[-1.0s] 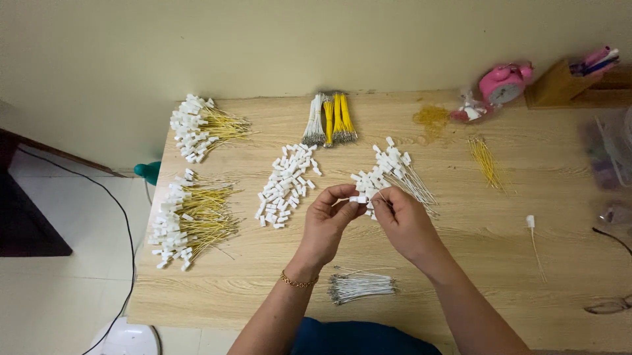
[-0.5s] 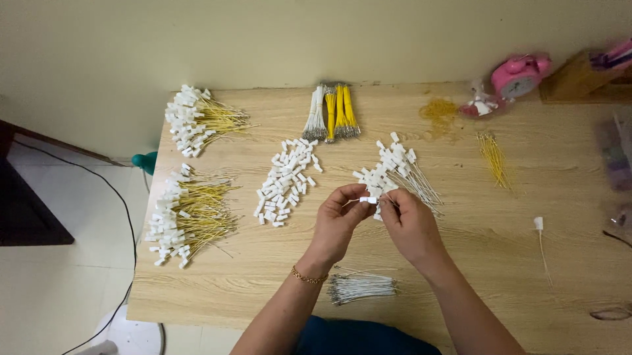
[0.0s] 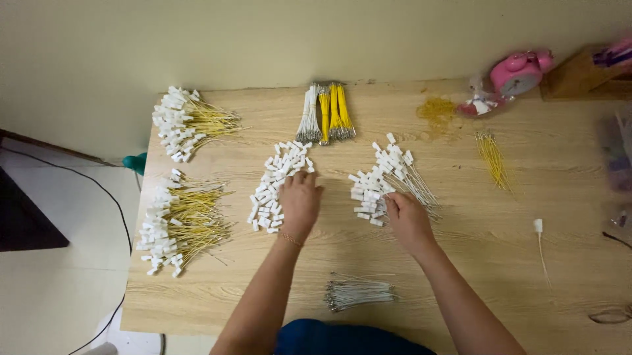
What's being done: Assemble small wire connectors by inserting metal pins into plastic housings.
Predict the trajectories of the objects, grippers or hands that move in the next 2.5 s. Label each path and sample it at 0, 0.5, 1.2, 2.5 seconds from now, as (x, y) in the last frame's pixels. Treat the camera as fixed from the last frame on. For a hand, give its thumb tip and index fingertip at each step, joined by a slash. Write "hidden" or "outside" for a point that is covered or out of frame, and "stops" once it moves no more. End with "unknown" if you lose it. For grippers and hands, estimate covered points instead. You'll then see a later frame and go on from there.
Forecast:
left hand: (322, 188)/(315, 176) (330, 186)/(330, 174) (336, 200)/(345, 186) (359, 206)/(358, 200)
right hand: (389, 203)/(387, 201) (385, 201)/(379, 190) (371, 215)/(370, 210) (377, 218)/(379, 214)

